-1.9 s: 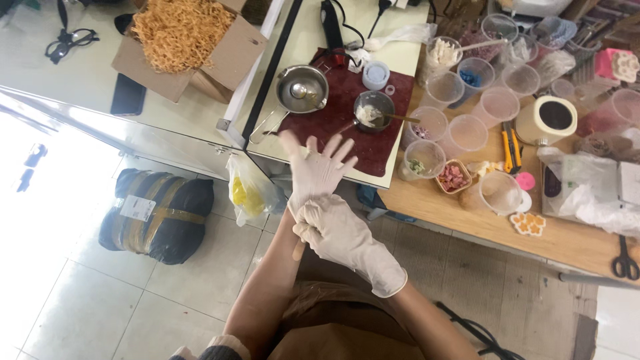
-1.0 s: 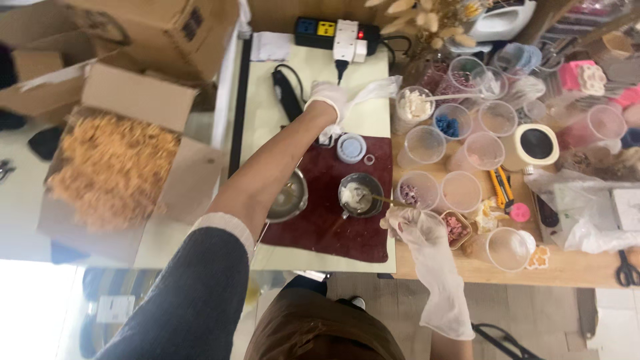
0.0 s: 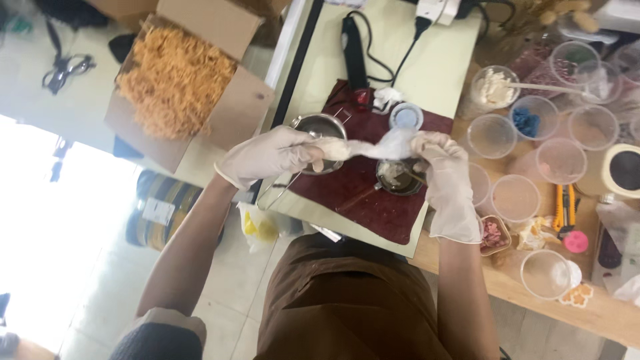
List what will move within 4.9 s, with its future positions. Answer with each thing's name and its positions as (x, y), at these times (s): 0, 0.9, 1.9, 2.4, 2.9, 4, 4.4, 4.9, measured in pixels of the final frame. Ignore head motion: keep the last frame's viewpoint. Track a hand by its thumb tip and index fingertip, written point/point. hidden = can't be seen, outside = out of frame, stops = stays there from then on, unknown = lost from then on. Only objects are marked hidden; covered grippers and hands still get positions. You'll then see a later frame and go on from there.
clear plastic bag: (372, 149) (389, 178) (382, 163) (403, 175) (404, 171) (410, 173) (401, 155) (403, 139)
white wax lump: (333, 149) (357, 176) (354, 170) hidden hidden hidden hidden (436, 88)
left hand: (322, 155)/(325, 163) (332, 159)/(320, 182) (337, 161)/(305, 183) (404, 144)/(365, 161) (416, 142)/(376, 152) (394, 90)/(382, 106) (389, 70)/(375, 94) (357, 152)/(356, 146)
right hand: (421, 143)/(422, 139) (437, 153)/(414, 167) (424, 163)/(419, 152) (378, 163)/(382, 153) (387, 143)/(395, 149) (399, 145)/(382, 140) (389, 133)/(385, 136) (419, 104)/(411, 104)

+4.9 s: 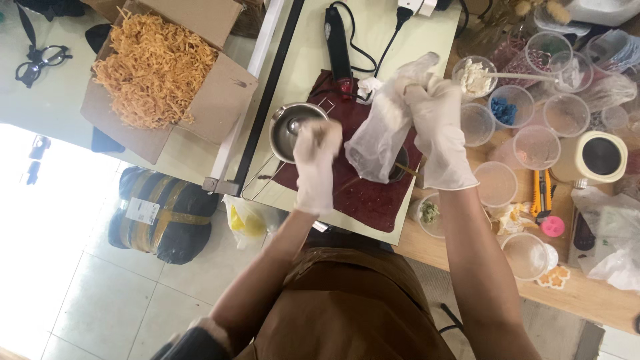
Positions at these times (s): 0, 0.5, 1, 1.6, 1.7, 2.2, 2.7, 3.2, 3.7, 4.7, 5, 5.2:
clear plastic bag: (388, 120) (382, 139) (379, 146) (372, 143) (373, 143) (374, 136) (379, 131) (384, 124) (403, 105) (445, 78) (452, 78) (452, 78)
white wax lump: (420, 66) hidden hidden hidden hidden hidden hidden hidden (339, 137) (336, 149) (335, 150) (329, 149)
left hand: (343, 132)/(342, 127) (351, 155)/(353, 152) (340, 156)/(354, 140) (371, 161)/(365, 133) (372, 164)/(365, 144) (369, 153)/(364, 127) (380, 154)/(372, 119) (361, 137)/(362, 121) (323, 116)/(349, 113) (324, 128)/(355, 131) (324, 129)/(351, 133) (317, 130)/(346, 133)
right hand: (405, 87)/(397, 87) (402, 93)/(397, 94) (393, 117)/(388, 110) (377, 122)/(374, 118) (384, 117)/(381, 114) (384, 111)/(382, 109) (397, 108)/(396, 98) (423, 99)/(424, 90) (446, 67)/(448, 73) (448, 88)/(448, 88) (415, 142)/(423, 134) (418, 139)/(420, 134)

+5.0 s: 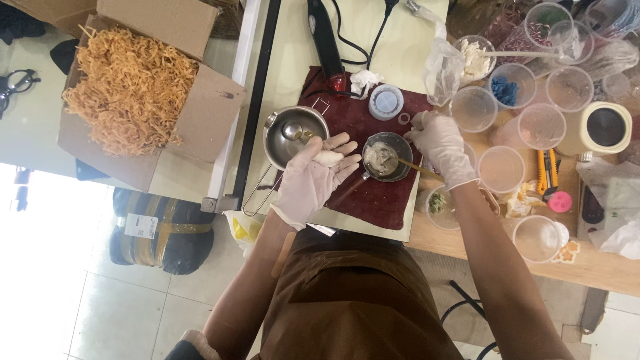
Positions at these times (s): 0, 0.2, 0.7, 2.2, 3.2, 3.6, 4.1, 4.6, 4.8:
white wax lump: (328, 158) (322, 158) (320, 158) (308, 166) (512, 178) (552, 177) (592, 169) outside outside
small saucepan with wooden handle: (387, 157) (387, 157) (387, 157) (366, 150) (379, 150) stops
left hand: (314, 139)/(343, 137) (307, 140)/(337, 138) (306, 140)/(336, 139) (295, 143)/(330, 143) (517, 153)/(527, 161) (566, 153)/(557, 154) (611, 146)/(597, 151) outside outside
right hand: (409, 133)/(416, 124) (411, 129)/(413, 123) (427, 134)/(419, 126) (330, 187)/(330, 183) (549, 214)/(541, 210) (521, 170)/(523, 165) outside outside outside

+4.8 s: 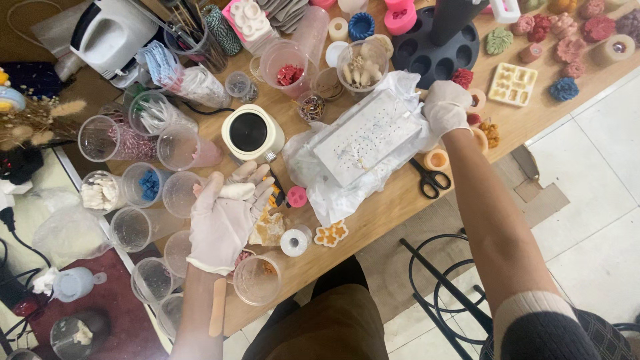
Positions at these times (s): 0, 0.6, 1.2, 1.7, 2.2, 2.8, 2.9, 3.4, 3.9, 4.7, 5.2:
white wax lump: (237, 191) (200, 216) (118, 315) outside outside outside outside hidden hidden hidden (80, 321)
wooden-handled carving tool: (422, 98) (461, 122) (182, 287) (136, 327) (98, 356) outside outside (82, 347) (89, 333) (99, 326) (114, 324)
left hand: (214, 175)/(248, 169) (166, 195)/(194, 202) (86, 319)/(100, 304) outside outside outside (27, 357)/outside (57, 325)/(77, 331) (68, 310)/(87, 317) (52, 315)/(74, 313) (57, 313)/(76, 316)
right hand: (431, 101)/(437, 98) (462, 138)/(461, 146) (202, 278)/(196, 274) (152, 320)/(146, 315) (105, 356)/(101, 346) outside outside (81, 355)/(91, 341) (89, 344)/(100, 329) (98, 329)/(105, 331) (115, 323)/(122, 328)

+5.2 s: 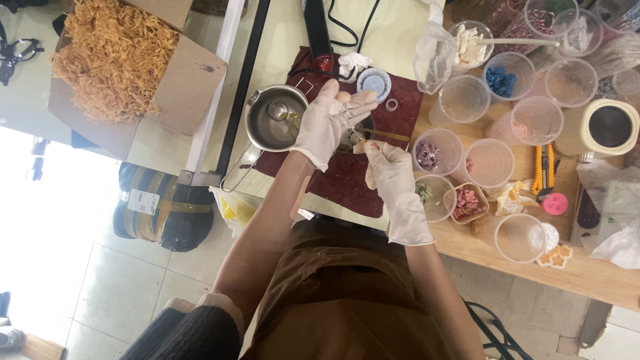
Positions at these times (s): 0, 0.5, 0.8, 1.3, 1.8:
wooden-handled carving tool: (360, 142) (353, 128) (351, 132) (346, 136) (357, 123)
left hand: (333, 82)/(345, 102) (331, 82)/(342, 97) (335, 83)/(344, 95) (344, 81)/(350, 98) (348, 80)/(354, 98)
right hand: (369, 143)/(358, 151) (354, 135)/(364, 125) (350, 139)/(361, 139) (343, 141)/(349, 149) (364, 127)/(355, 141)

